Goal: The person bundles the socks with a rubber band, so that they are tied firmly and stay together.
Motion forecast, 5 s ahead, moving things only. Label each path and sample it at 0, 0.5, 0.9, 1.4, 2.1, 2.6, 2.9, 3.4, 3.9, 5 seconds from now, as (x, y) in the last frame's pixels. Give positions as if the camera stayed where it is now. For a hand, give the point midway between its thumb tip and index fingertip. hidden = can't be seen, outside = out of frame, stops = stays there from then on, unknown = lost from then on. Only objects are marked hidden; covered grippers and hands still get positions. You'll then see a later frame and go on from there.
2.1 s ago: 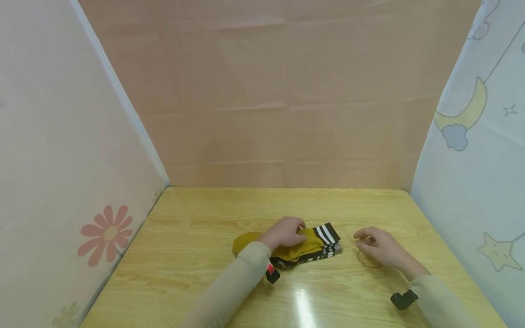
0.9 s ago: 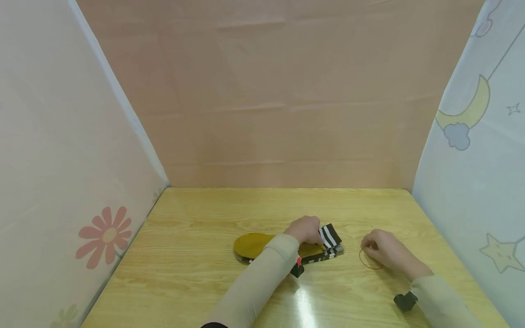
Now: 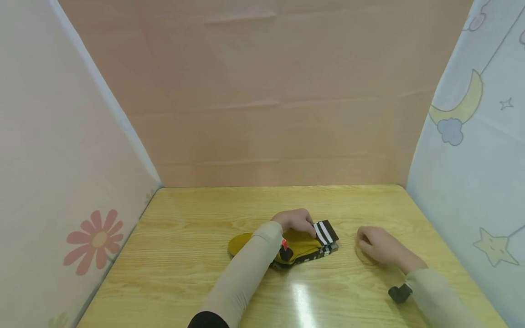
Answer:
stack of socks with mustard yellow top sock: (293, 247) (289, 246) (286, 247) (284, 249) (281, 250) stops
thin orange rubber band: (366, 254) (363, 253) (362, 253) (353, 246) (340, 234) (337, 228) (333, 226) (326, 233) (310, 230) (296, 236)
left hand: (320, 240) (317, 237) (307, 235) (311, 237) (307, 235) stops
right hand: (366, 246) (359, 247) (362, 251) (354, 245) (351, 227) (339, 220) (336, 222) (328, 231) (310, 226) (295, 240)

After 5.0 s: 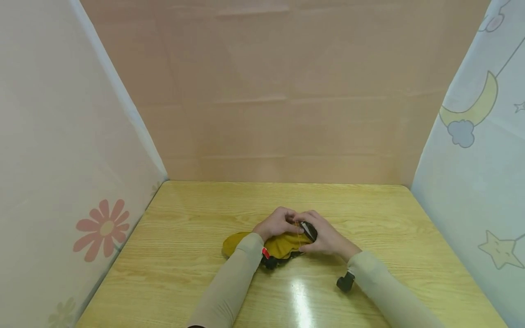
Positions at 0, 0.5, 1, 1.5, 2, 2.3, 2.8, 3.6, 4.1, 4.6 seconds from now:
thin orange rubber band: (300, 233) (301, 233) (301, 232) (303, 229) (305, 227) (318, 224) (326, 224) (320, 225) (317, 227) (312, 231)
left hand: (310, 230) (309, 226) (308, 224) (307, 223) (309, 224) (320, 226) (326, 223) (314, 219) (313, 222) (310, 229)
right hand: (300, 237) (302, 237) (308, 234) (313, 225) (322, 224) (323, 222) (324, 221) (324, 213) (317, 216) (311, 217)

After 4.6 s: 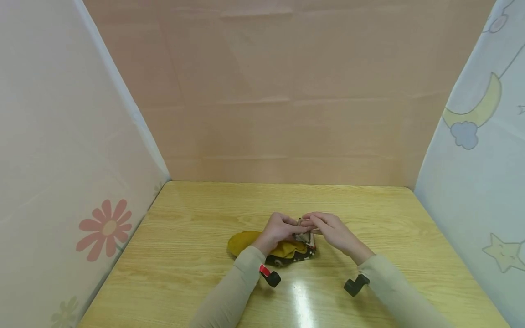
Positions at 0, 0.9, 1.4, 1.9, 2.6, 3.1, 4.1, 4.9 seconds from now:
thin orange rubber band: (313, 232) (310, 236) (309, 236) (309, 239) (313, 247) (309, 246) (315, 230) (310, 237)
left hand: (311, 230) (301, 226) (300, 227) (300, 227) (298, 226) (299, 227) (298, 227) (302, 231)
right hand: (312, 219) (313, 235) (314, 239) (324, 254) (334, 267) (326, 251) (324, 217) (309, 234)

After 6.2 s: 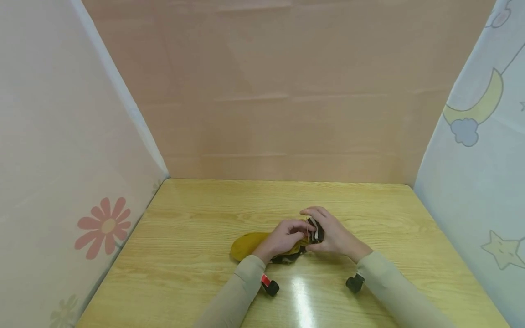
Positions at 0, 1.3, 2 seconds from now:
left hand: (316, 234) (292, 258) (284, 255)
right hand: (308, 234) (315, 235) (322, 230)

